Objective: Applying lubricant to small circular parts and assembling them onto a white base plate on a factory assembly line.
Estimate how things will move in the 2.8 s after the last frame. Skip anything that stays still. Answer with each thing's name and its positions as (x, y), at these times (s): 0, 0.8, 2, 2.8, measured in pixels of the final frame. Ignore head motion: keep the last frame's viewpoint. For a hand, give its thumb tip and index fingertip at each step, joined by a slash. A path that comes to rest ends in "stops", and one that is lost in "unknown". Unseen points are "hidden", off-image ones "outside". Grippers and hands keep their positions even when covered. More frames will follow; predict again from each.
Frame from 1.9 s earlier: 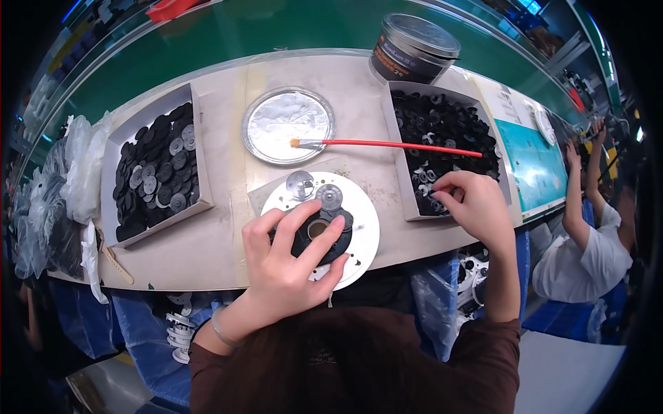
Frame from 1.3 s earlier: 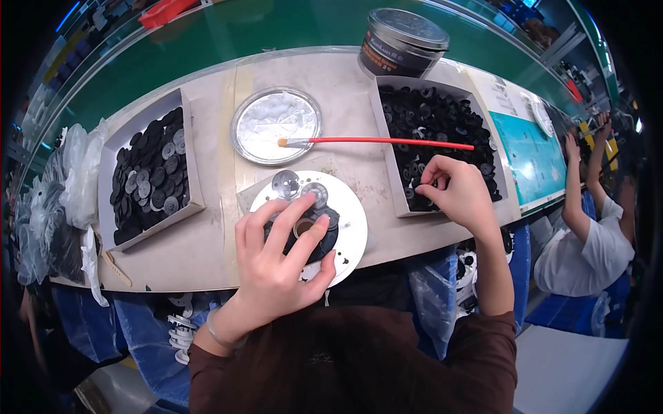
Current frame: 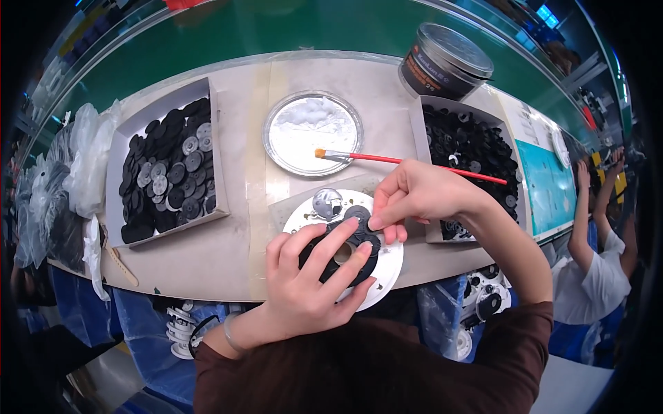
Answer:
red-handled brush: (412, 164) (398, 152) (398, 75) (446, 75)
left hand: (362, 275)/(362, 247) (385, 266)/(385, 237) (368, 275)/(366, 242) (367, 274)/(367, 245)
right hand: (373, 226)/(385, 229) (462, 187)/(469, 187) (348, 112)/(351, 110) (422, 70)/(420, 82)

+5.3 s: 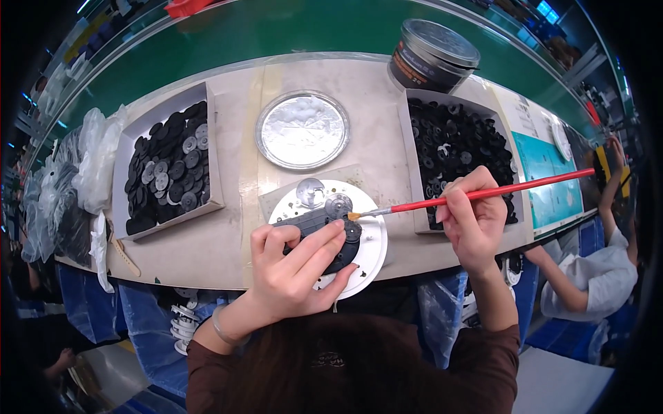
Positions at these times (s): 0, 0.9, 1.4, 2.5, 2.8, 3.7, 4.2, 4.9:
white round base plate with black housing: (327, 238) (337, 187) (266, 49) (139, 88) stops
white round base plate with black housing: hidden hidden hidden hidden hidden hidden (143, 328) (318, 229)
red-handled brush: (471, 196) (425, 136) (418, 145) (409, 150) stops
left hand: (340, 264)/(338, 238) (345, 198)/(320, 175) (270, 45)/(263, 38) (217, 325)/(206, 325) (218, 331)/(210, 338) (229, 325)/(225, 323) (113, 328)/(119, 323) (229, 142)/(221, 146)
right hand: (455, 189)/(459, 199) (502, 133)/(483, 130) (518, 164)/(507, 154) (341, 329)/(343, 316) (364, 314)/(364, 295) (361, 294)/(366, 280) (360, 306)/(363, 293) (359, 243)/(351, 213)

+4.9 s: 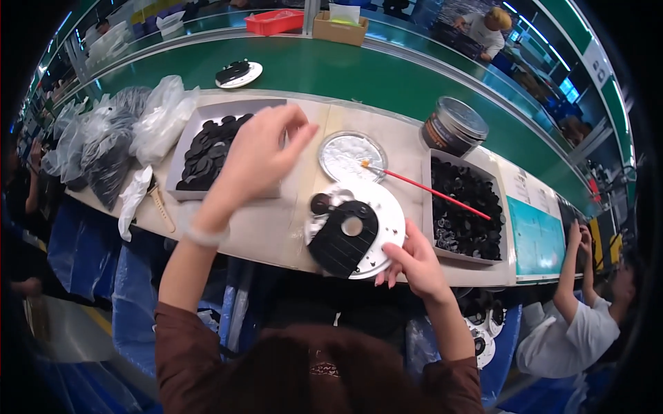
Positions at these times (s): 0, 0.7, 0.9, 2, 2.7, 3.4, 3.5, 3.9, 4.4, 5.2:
large dark gear disc: hidden hidden hidden hidden (299, 128) (377, 208) stops
left hand: (322, 144)/(311, 145) (363, 261)/(366, 242) (362, 258)/(363, 240) (381, 260)/(370, 242) (380, 263)/(371, 242) (373, 259)/(377, 222) (373, 259)/(376, 223) (374, 258)/(382, 216) (372, 259)/(378, 220) (369, 254)/(376, 220)
right hand: (385, 243)/(380, 224) (402, 224)/(405, 207) (399, 222)/(402, 202) (297, 164)/(287, 152) (295, 121)/(310, 126) (385, 207)/(390, 217) (385, 209)/(390, 217) (388, 205)/(389, 219) (430, 198)/(427, 209) (491, 221)/(495, 221)

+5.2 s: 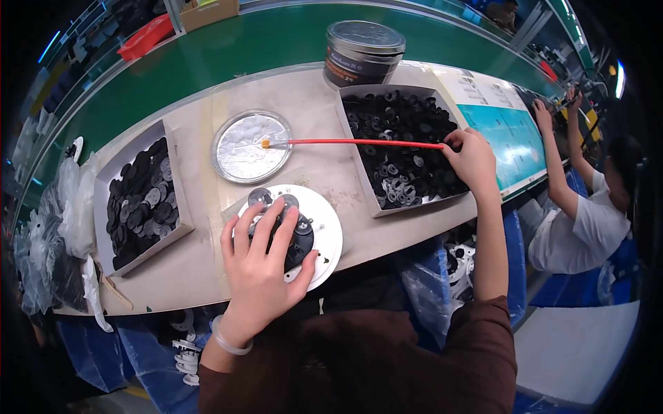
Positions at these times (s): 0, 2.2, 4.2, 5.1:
left hand: (306, 252)/(293, 213) (310, 253)/(283, 229) (307, 254)/(300, 227) (306, 255)/(301, 228)
right hand: (447, 143)/(453, 141) (310, 217)/(313, 206) (398, 170)/(393, 163) (395, 168)/(397, 159)

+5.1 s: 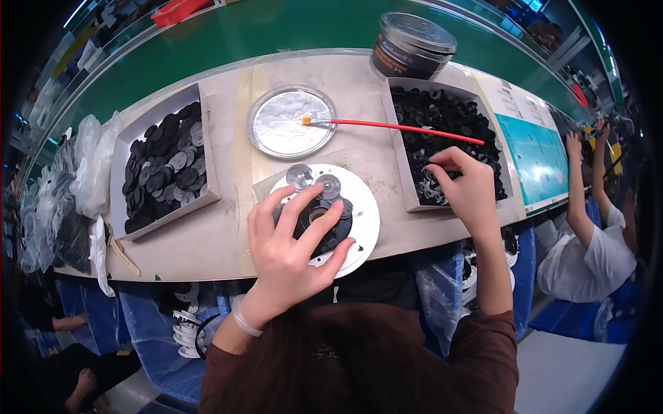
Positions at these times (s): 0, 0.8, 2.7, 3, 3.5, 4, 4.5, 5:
red-handled brush: (394, 126) (394, 126) (390, 80) (402, 71) (411, 101) (456, 134) (459, 229) (472, 187)
small black gear: (429, 170) (344, 193) (344, 206) stops
right hand: (434, 166)/(437, 157) (349, 193)/(359, 197) (346, 83)/(343, 86) (418, 54)/(404, 63) (363, 102)/(362, 101) (475, 118)/(456, 119) (445, 234)/(443, 217) (476, 179)/(461, 180)

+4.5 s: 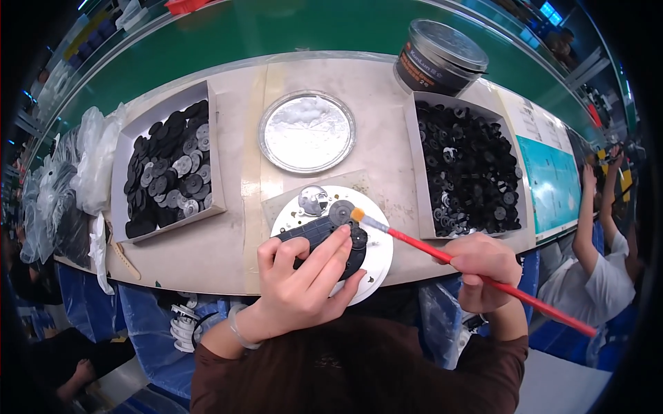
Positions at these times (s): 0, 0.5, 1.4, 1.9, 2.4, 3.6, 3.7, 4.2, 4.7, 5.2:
white round base plate with black housing: (333, 245) (333, 245) (333, 245) (333, 245) (321, 173) (238, 32) stops
white round base plate: hidden hidden hidden hidden hidden hidden hidden (186, 309) (192, 308) (161, 320)
red-handled brush: (471, 270) (490, 227) (478, 213) (461, 143) (429, 146) (406, 136) stops
large dark gear disc: (342, 213) (342, 213) (342, 213) (342, 213) (306, 130) hidden hidden hidden hidden hidden
left hand: (348, 270)/(342, 245) (346, 271)/(342, 247) (347, 270)/(342, 248) (351, 269)/(339, 245) (328, 197)/(310, 170) (113, 278)/(121, 285) (127, 290)/(133, 297) (191, 309)/(188, 312) (203, 310)/(199, 309) (151, 331)/(158, 337)
right hand: (458, 279)/(458, 259) (497, 224)/(481, 220) (493, 194)/(479, 206) (464, 137)/(446, 131) (501, 152)/(481, 147) (396, 297)/(399, 288) (392, 296)/(396, 288) (361, 284)/(369, 279) (360, 286)/(366, 282) (363, 290)/(367, 288)

